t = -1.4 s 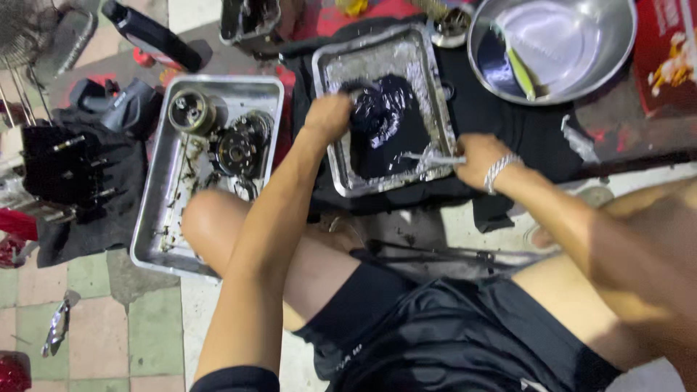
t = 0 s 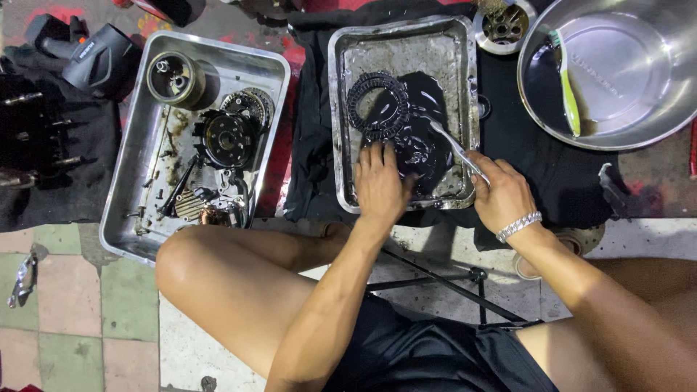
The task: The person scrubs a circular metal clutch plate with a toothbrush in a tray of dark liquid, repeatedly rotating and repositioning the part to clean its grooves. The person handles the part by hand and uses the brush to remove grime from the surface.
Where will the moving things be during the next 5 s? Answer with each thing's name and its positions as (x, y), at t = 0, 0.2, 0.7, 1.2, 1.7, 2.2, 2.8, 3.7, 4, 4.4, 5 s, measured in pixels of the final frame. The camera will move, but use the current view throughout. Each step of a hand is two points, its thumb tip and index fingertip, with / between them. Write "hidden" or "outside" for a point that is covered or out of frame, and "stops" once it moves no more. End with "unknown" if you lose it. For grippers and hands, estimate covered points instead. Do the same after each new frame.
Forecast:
white toothbrush: (460, 150) (463, 149) (481, 155) (470, 162) (444, 141) (435, 148) (438, 149) (447, 145) (442, 143) (453, 139) (456, 139)
black ring-shaped clutch plate: (405, 156) (407, 154) (423, 160) (417, 162) (424, 146) (427, 144) (429, 145) (433, 132) (428, 133) stops
left hand: (409, 178)/(387, 141) (419, 185)/(387, 144) (404, 155)/(399, 134) (393, 161)/(388, 148) (394, 144)/(392, 136) (399, 143)/(396, 135) (401, 144)/(398, 135) (408, 146)/(401, 138) (407, 147)/(398, 136) stops
right hand: (476, 176)/(469, 151) (481, 177)/(475, 151) (494, 180)/(489, 153) (481, 190)/(481, 158) (461, 182)/(451, 149) (453, 186)/(440, 154) (454, 189)/(441, 156) (457, 183)/(450, 148) (458, 184)/(452, 148) (460, 181)/(452, 147) (462, 177)/(457, 144)

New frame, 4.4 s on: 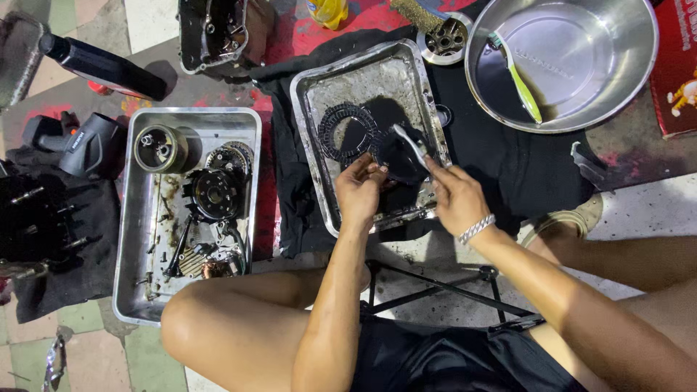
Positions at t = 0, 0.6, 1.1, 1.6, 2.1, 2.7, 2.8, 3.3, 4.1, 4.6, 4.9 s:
white toothbrush: (419, 152) (422, 152) (416, 154) (402, 159) (417, 170) (404, 181) (400, 186) (396, 184) (401, 179) (423, 172) (471, 175)
black ring-shaped clutch plate: (400, 154) (399, 155) (399, 154) (401, 151) (371, 138) (370, 139) (369, 140) (372, 139) (401, 150) (408, 157) (422, 166)
left hand: (382, 170)/(372, 152) (382, 170)/(370, 153) (384, 169)/(373, 151) (384, 169)/(373, 151) (364, 165)/(352, 150) (362, 167)/(352, 160) (363, 166)/(353, 163) (359, 165)/(355, 164) (369, 162)/(373, 161) (378, 163)/(378, 163) (396, 169)/(392, 166)
right hand: (436, 191)/(420, 161) (437, 187)/(424, 157) (433, 188)/(422, 159) (427, 190)/(416, 160) (437, 200)/(426, 171) (425, 212)/(414, 183) (423, 215)/(410, 188) (422, 214)/(407, 187) (423, 209)/(408, 181) (447, 205)/(433, 176) (495, 209)/(480, 178)

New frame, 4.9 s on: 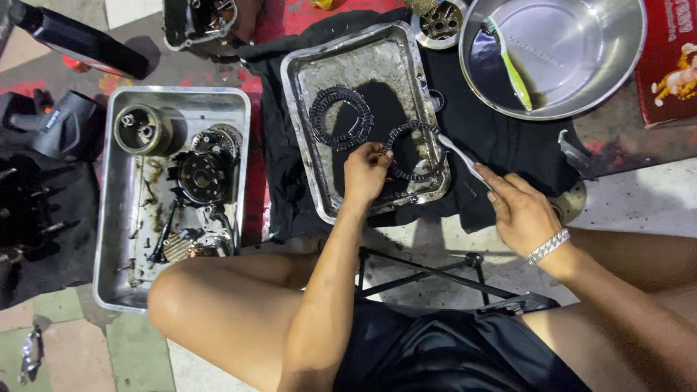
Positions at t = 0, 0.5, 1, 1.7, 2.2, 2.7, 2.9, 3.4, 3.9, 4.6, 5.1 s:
white toothbrush: (467, 161) (453, 156) (456, 158) (450, 154) (435, 155) (424, 147) (425, 158) (445, 155) (463, 168) (459, 185) (460, 175)
black ring-shaped clutch plate: (415, 151) (419, 153) (416, 159) (418, 157) (420, 159) (423, 157) (422, 158) (423, 165) stops
left hand: (389, 153)/(385, 150) (394, 158)/(386, 157) (389, 157)/(382, 154) (392, 152)/(386, 147) (393, 153)/(386, 147) (395, 154)/(389, 148) (395, 153)/(389, 148) (400, 154)/(396, 146) (433, 177)/(396, 134) (441, 194)/(397, 138) (443, 196)/(399, 140)
right hand: (490, 196)/(477, 164) (466, 195)/(460, 164) (475, 196)/(464, 164) (467, 191)/(457, 160) (451, 193)/(441, 162) (440, 189)/(431, 158) (442, 199)/(430, 163) (464, 193)/(452, 161) (480, 203)/(470, 174) (477, 224)/(465, 192) (481, 219)/(468, 185)

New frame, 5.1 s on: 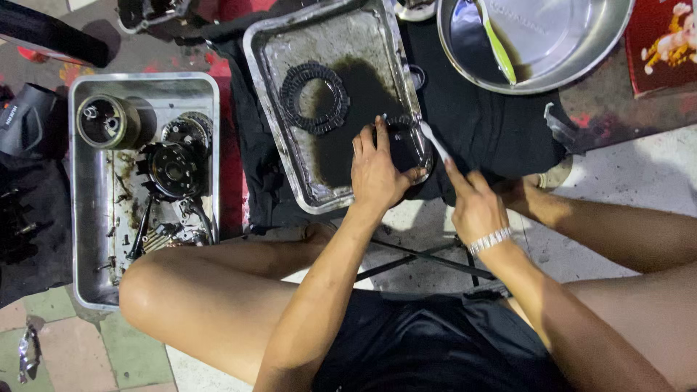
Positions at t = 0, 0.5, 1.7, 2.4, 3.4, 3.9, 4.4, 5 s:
left hand: (424, 175)/(375, 118) (425, 174)/(374, 116) (422, 174)/(373, 117) (427, 179)/(373, 124) (421, 184)/(392, 117) stops
right hand: (464, 197)/(449, 162) (459, 187)/(442, 153) (468, 193)/(452, 161) (472, 188)/(457, 157) (462, 185)/(446, 152) (467, 191)/(453, 159) (470, 196)/(456, 164) (465, 180)/(452, 150)

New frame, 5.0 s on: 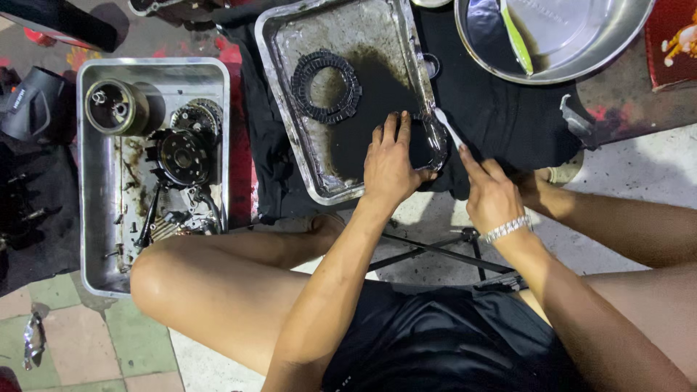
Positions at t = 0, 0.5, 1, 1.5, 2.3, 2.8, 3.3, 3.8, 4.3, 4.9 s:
white toothbrush: (454, 137) (457, 161) (457, 149) (463, 149) (470, 159) (465, 170) (452, 148) (449, 144) (453, 144) (456, 150)
right hand: (475, 178)/(463, 147) (481, 202)/(467, 168) (478, 190)/(462, 156) (484, 194)/(469, 159) (488, 200)/(477, 168) (484, 209)/(473, 177) (477, 192)/(462, 157) (466, 184)/(452, 150) (470, 185)/(459, 150) (474, 194)/(463, 160)

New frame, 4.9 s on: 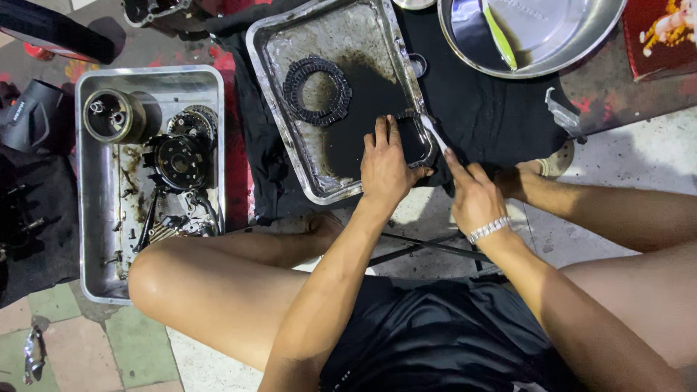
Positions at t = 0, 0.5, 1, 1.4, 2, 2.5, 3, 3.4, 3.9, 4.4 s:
white toothbrush: (442, 145) (445, 145) (447, 140) (452, 143) (432, 135) (440, 148) (441, 138) (447, 141) (452, 157) (441, 141)
left hand: (428, 178)/(387, 118) (428, 175)/(386, 114) (439, 163)/(380, 110) (425, 176)/(371, 118) (431, 176)/(375, 116) (434, 176)/(377, 117) (434, 177)/(378, 119) (435, 177)/(376, 118) (435, 176)/(377, 117) (437, 180)/(380, 122)
right hand: (463, 187)/(450, 154) (462, 185)/(452, 150) (463, 181)/(453, 147) (465, 182)/(458, 149) (451, 173)/(439, 142) (458, 189)/(446, 153) (463, 177)/(448, 145) (469, 182)/(453, 150) (470, 192)/(458, 161) (465, 180)/(449, 149)

